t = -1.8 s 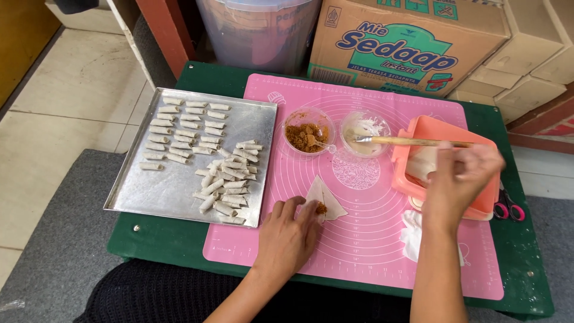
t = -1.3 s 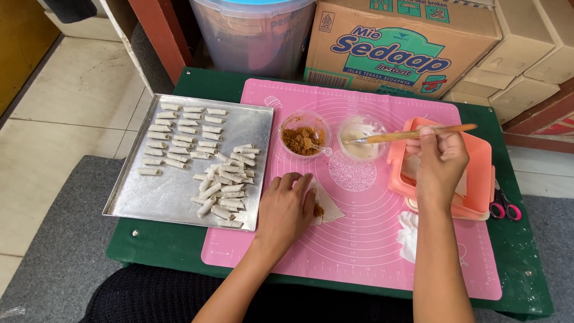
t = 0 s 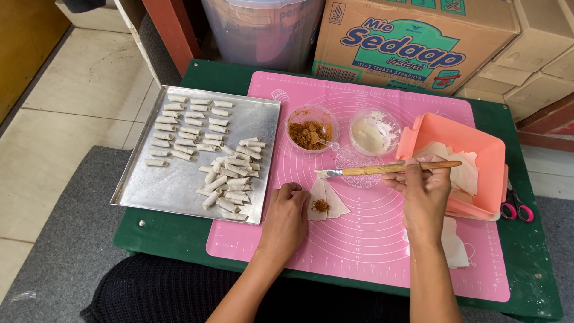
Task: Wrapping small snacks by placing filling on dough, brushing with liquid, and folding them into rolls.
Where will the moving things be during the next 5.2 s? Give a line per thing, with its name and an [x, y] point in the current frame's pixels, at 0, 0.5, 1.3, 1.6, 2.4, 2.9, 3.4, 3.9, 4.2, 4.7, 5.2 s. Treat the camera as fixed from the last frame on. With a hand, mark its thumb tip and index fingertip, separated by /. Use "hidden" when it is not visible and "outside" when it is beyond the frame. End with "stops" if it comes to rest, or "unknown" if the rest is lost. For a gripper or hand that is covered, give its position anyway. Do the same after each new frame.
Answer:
wooden-handled brush: [391, 169] [431, 161] [427, 133] stops
left hand: [306, 199]/[309, 200] [298, 202]/[308, 196] [303, 202]/[309, 192] [301, 216]/[303, 206] [298, 213]/[296, 214] [309, 208]/[307, 212] [320, 206]/[312, 215] [318, 209]/[320, 211] stops
right hand: [414, 162]/[424, 161] [463, 156]/[468, 156] [456, 136]/[465, 134] [433, 178]/[453, 169] [333, 230]/[321, 219] [328, 229]/[320, 219] [331, 228]/[324, 223] [341, 221]/[341, 214] [339, 211]/[344, 213] [343, 208]/[347, 211] [340, 209]/[344, 195]

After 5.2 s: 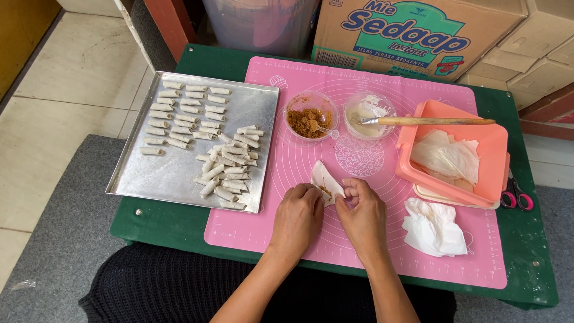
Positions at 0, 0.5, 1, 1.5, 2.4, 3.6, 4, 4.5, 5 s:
right hand: [339, 197]/[344, 184] [338, 197]/[341, 186] [341, 196]/[344, 189] [333, 197]/[331, 191] [330, 204]/[326, 200] [330, 204]/[332, 205] [329, 203]/[329, 202] [329, 200]/[326, 198] [328, 193]/[327, 193]

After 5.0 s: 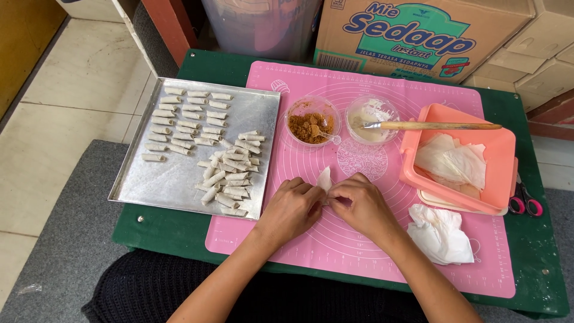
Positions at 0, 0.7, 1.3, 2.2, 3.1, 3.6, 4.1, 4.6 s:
left hand: [317, 206]/[316, 202] [322, 200]/[320, 198] [321, 195]/[317, 197] [320, 190]/[318, 191] [317, 182]/[316, 183] [319, 183]/[319, 185] stops
right hand: [330, 200]/[329, 200] [332, 201]/[330, 203] [334, 198]/[341, 203] [335, 196]/[334, 193] [332, 190]/[330, 186] [331, 189]/[332, 187] stops

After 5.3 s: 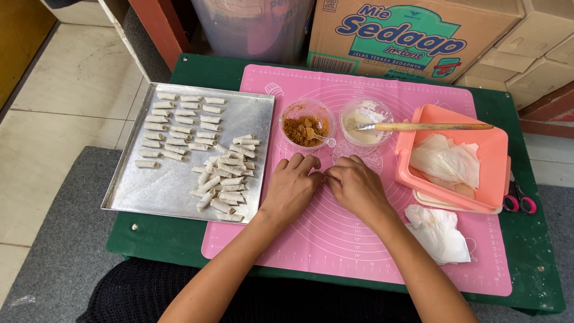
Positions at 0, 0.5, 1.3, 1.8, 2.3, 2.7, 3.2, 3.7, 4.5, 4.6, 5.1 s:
triangular dough wrapper: hidden hidden hidden hidden hidden hidden hidden [488, 177] [315, 196] stops
damp white cover sheet: [445, 161] [445, 161] [445, 161] [445, 161] [441, 154] [457, 152] [453, 159] [454, 153] [443, 163] stops
left hand: [316, 178]/[316, 182] [315, 176]/[316, 177] [281, 187]/[285, 184] [209, 189]/[216, 169] [408, 173]/[410, 170] [425, 161]/[431, 157] [425, 157]/[433, 156] [445, 174]/[461, 153] [299, 194]/[306, 184] [301, 201]/[308, 190] [290, 163]/[283, 142]
right hand: [329, 181]/[330, 182] [331, 177]/[332, 180] [296, 194]/[301, 187] [238, 194]/[237, 177] [442, 165]/[440, 163] [456, 173]/[453, 167] [471, 167]/[461, 167] [508, 172]/[508, 179] [323, 213]/[320, 211] [326, 213]/[321, 208] [326, 148]/[339, 141]

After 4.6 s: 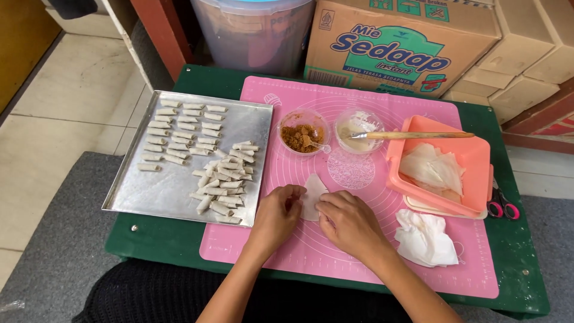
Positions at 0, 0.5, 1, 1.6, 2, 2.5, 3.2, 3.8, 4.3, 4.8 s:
small clear plastic spoon: [317, 145] [318, 146] [322, 133] [310, 130] [314, 127] [310, 127] [331, 158] [333, 199] stops
left hand: [299, 203]/[305, 192] [289, 166]/[283, 146] [291, 147]/[284, 135] [293, 148]/[288, 132] [293, 147]/[287, 132] [293, 148]/[287, 132] [285, 156]/[276, 143] [305, 215]/[307, 212] stops
right hand: [322, 214]/[317, 210] [323, 153]/[335, 146] [328, 129]/[328, 128] [317, 133]/[314, 126] [321, 131]/[319, 122] [318, 129]/[319, 123] [350, 164]/[350, 155] [350, 207]/[348, 198] [348, 206]/[342, 200] [349, 205]/[343, 201]

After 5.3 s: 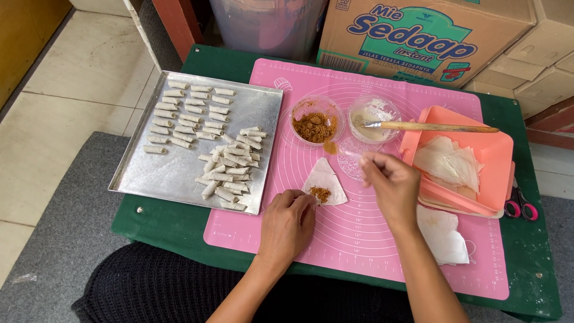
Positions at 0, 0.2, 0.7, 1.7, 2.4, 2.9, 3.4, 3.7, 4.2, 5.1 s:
wooden-handled brush: [430, 127] [430, 127] [430, 127] [430, 127] [430, 127] [430, 127] [430, 127] [430, 127] [430, 127] [442, 116]
small clear plastic spoon: [343, 152] [336, 132] [329, 136] stops
left hand: [310, 207]/[313, 204] [304, 207]/[307, 200] [299, 204]/[299, 199] [303, 202]/[305, 203] [304, 197]/[300, 188] [300, 198]/[301, 188] [302, 200]/[301, 191] [304, 199]/[300, 186] [305, 198]/[301, 181] [352, 159]/[365, 149]
right hand: [365, 163]/[361, 155] [345, 138]/[345, 129] [336, 201]/[333, 200] [337, 204]/[335, 205] [335, 206]/[334, 206] [339, 199]/[339, 196] [326, 169]/[325, 168] [336, 178]/[333, 178] [337, 171]/[333, 160] [465, 106]/[467, 110]

